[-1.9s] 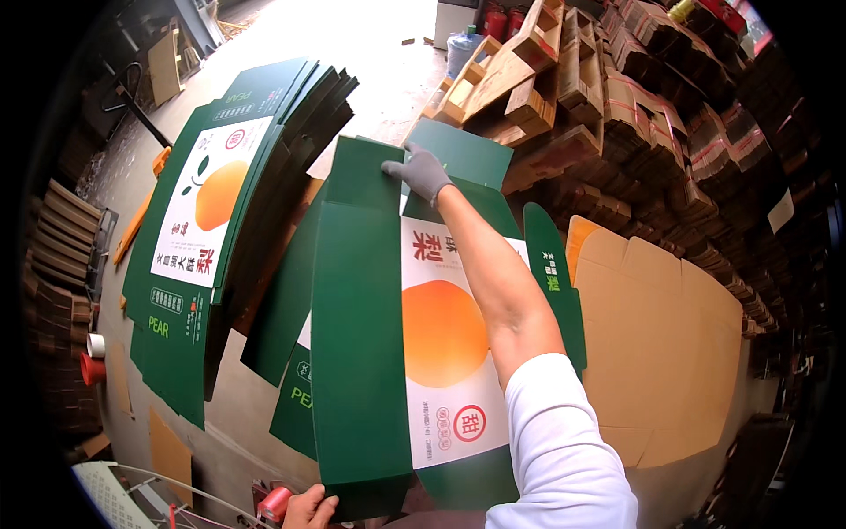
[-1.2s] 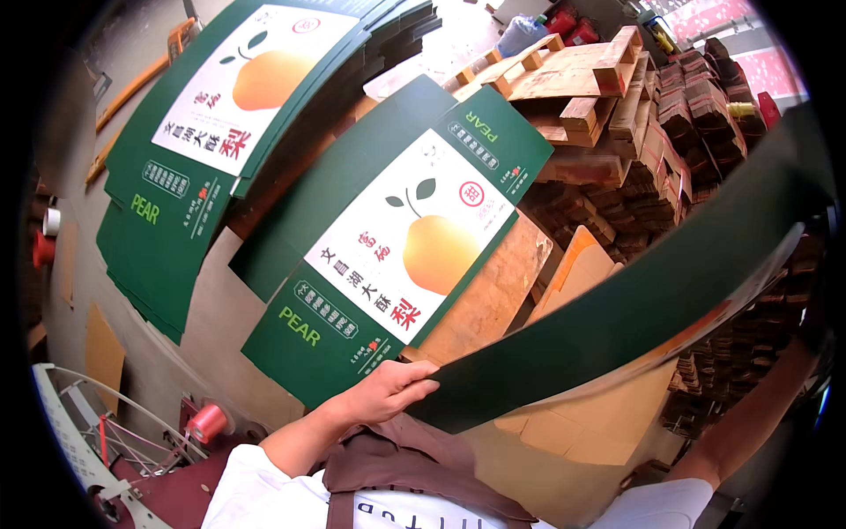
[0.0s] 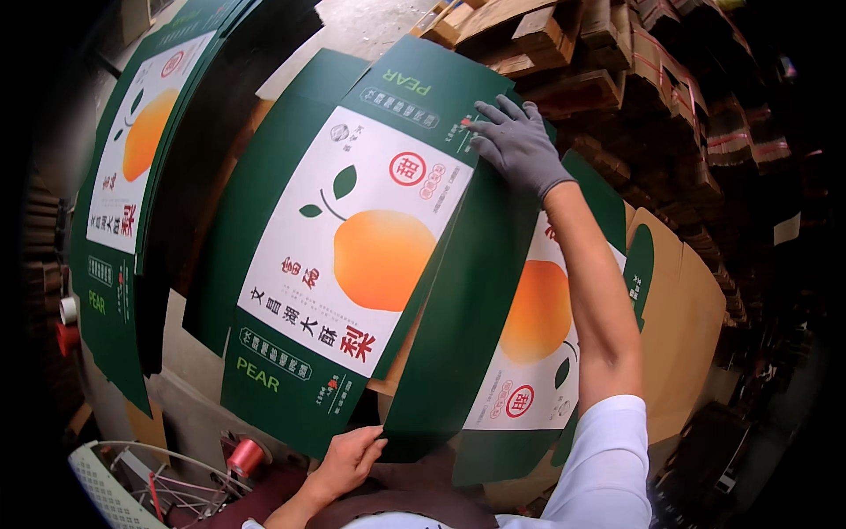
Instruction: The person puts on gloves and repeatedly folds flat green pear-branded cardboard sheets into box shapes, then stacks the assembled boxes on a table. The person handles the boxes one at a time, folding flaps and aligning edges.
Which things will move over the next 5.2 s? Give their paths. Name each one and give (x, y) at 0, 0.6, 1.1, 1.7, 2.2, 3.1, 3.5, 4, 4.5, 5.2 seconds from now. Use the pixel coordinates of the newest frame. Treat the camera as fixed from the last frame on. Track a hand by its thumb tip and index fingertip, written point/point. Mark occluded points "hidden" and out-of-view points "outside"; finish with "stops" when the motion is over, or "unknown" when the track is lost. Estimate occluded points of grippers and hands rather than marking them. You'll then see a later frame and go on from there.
green pear-printed cardboard sheet with rounded flap: (531, 324) (539, 341) (528, 330) (554, 332) (561, 330) (566, 327) (565, 324) (564, 324) (523, 331) (520, 326)
left hand: (385, 443)/(388, 430) (392, 408)/(386, 404) (389, 405)/(383, 400) (392, 404)/(386, 393) (382, 412)/(382, 390) (381, 410)/(382, 387) (381, 412)/(383, 387) (379, 413)/(381, 382) (379, 422)/(382, 393) (375, 419)/(377, 393)
right hand: (486, 140)/(487, 122) (533, 167)/(533, 161) (510, 169)/(511, 168) (543, 151)/(544, 146) (535, 138)/(539, 132) (530, 136)/(537, 132) (529, 138)/(533, 134) (527, 137)/(531, 133) (503, 163)/(508, 161) (492, 168)/(499, 168)

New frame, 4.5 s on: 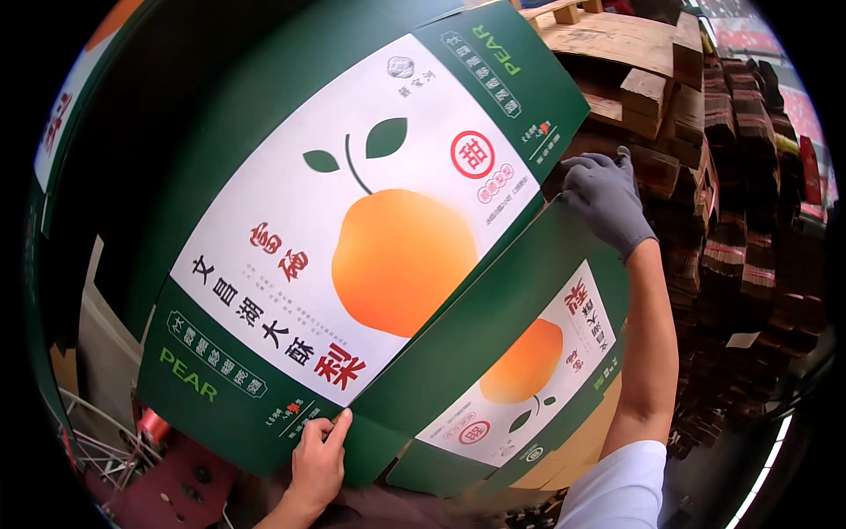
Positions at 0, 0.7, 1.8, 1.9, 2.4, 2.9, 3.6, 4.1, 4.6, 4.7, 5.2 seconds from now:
left hand: (337, 444)/(348, 413) (332, 439)/(341, 412) (330, 437)/(340, 410) (329, 436)/(340, 410) (301, 310)/(320, 270) (315, 296)/(332, 256) (311, 318)/(327, 277) (121, 311)/(74, 228) (98, 357)/(68, 319) (119, 419)/(85, 372) (260, 434)/(236, 391)
right hand: (574, 190)/(578, 190) (553, 187)/(558, 189) (431, 238)/(439, 182) (482, 172)/(499, 128) (512, 144)/(534, 117) (314, 334)/(343, 287) (520, 166)/(553, 143) (218, 318)/(242, 255) (121, 129)/(131, 152) (187, 224)/(195, 248) (399, 384)/(392, 389)

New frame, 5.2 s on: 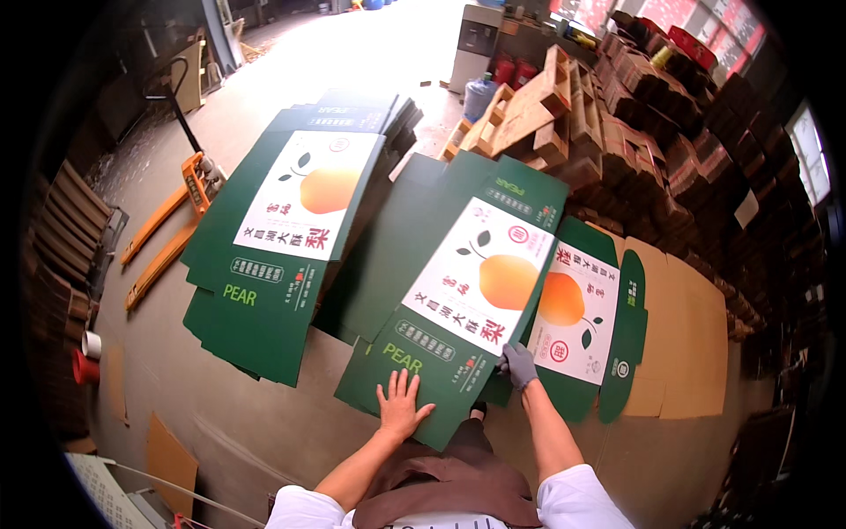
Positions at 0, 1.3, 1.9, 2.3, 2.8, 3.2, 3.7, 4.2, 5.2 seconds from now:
green cardboard sheet with PEAR lettering: (476, 271) (450, 275) stops
green pear-printed cardboard sheet with rounded flap: (681, 337) (689, 346) (740, 291) (603, 289) (568, 294) (556, 311) (575, 324) (582, 321) (574, 318)
left hand: (432, 406)/(415, 377) (519, 365)/(518, 332) (546, 361)/(539, 336) (528, 317)/(539, 336) (490, 387)/(487, 388) (478, 395)/(475, 393) (483, 379)/(476, 366) (486, 379)/(483, 359) (485, 382)/(484, 358)
right hand: (504, 345)/(502, 352) (663, 402)/(662, 409) (794, 347)/(793, 346) (539, 341)/(543, 337) (539, 220)/(528, 212) (537, 212)/(533, 213) (560, 205)/(560, 205) (559, 202)/(559, 202) (550, 207)/(549, 206)

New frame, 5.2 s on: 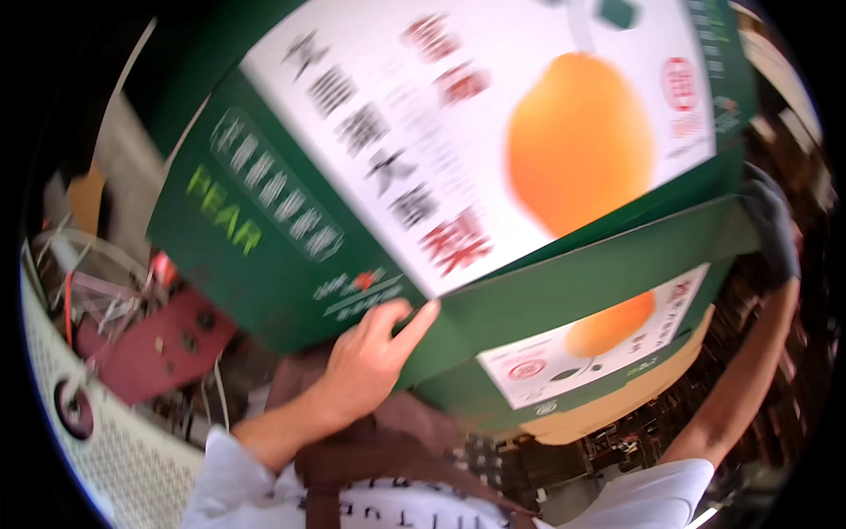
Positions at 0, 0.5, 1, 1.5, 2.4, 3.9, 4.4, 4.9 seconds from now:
left hand: (397, 343)/(430, 307) (392, 341)/(410, 311) (386, 340)/(408, 309) (389, 343)/(411, 311) (409, 337)/(431, 311) stops
right hand: (742, 198)/(741, 191) (723, 172)/(721, 174) (714, 165)/(710, 163) (712, 165)/(708, 165) (723, 156)/(720, 154) unknown

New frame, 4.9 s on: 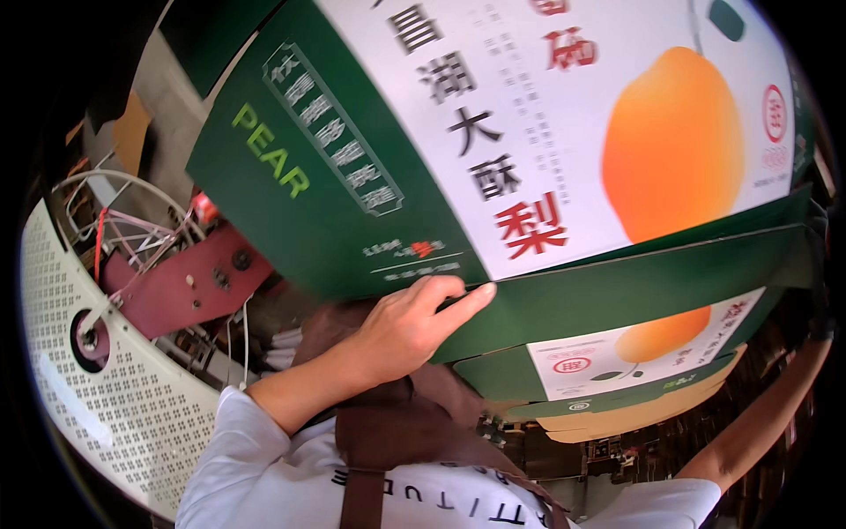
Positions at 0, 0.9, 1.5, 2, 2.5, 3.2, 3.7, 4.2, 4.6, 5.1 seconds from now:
green pear-printed cardboard sheet with rounded flap: (650, 339) (642, 322) (659, 324) stops
green cardboard sheet with PEAR lettering: hidden hidden hidden hidden hidden hidden hidden (676, 67) (650, 20) (650, 20)
green pear-printed cardboard sheet with rounded flap: hidden hidden (647, 402) (647, 402) (647, 402) (647, 402) (647, 402) (647, 402) (647, 402) (630, 399)
left hand: (448, 317)/(482, 293) (438, 313)/(462, 285) (432, 303)/(458, 279) (436, 296)/(463, 273) (408, 304)/(434, 285) (80, 178)/(58, 148) (237, 381)/(240, 386) (326, 308)/(355, 308) (342, 272)/(367, 254) (461, 204)/(507, 156)

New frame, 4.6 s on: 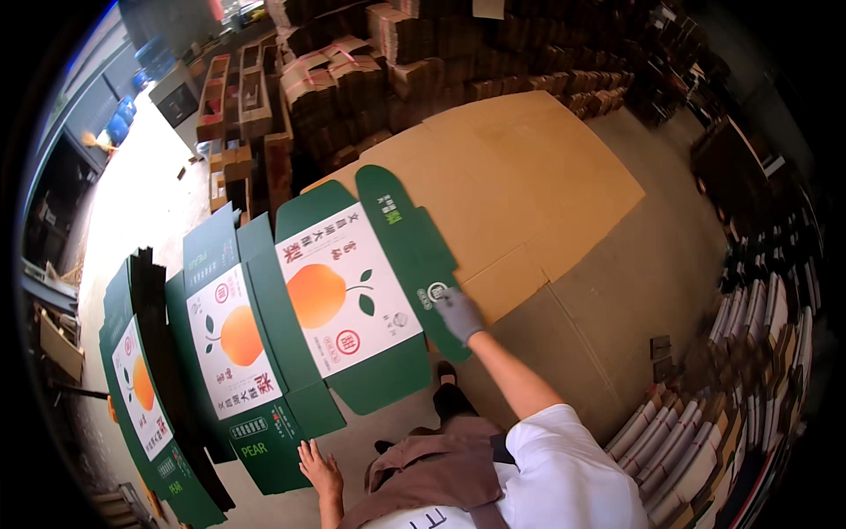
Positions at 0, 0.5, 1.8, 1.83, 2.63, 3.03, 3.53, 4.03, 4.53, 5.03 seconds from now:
green pear-printed cardboard sheet with rounded flap: (516, 192) (532, 184) (321, 292) (328, 289) (357, 298) (360, 283) (362, 279) (360, 278) (326, 297) (321, 296)
left hand: (331, 460)/(312, 442) (303, 400)/(282, 381) (302, 384)/(305, 387) (305, 389)/(307, 390) (316, 418)/(313, 412) (313, 412)/(297, 398) (313, 411)/(298, 396) (313, 411)/(299, 396) (322, 418)/(308, 402) (321, 419)/(306, 403)
right hand: (439, 300)/(442, 297) (566, 253)/(578, 255) (280, 402)/(292, 396) (275, 381)/(286, 376) (262, 219)/(259, 216) (256, 208)/(254, 204) (255, 205)/(255, 200) (255, 206)/(253, 202) (251, 232)/(253, 228) (250, 237)/(252, 233)

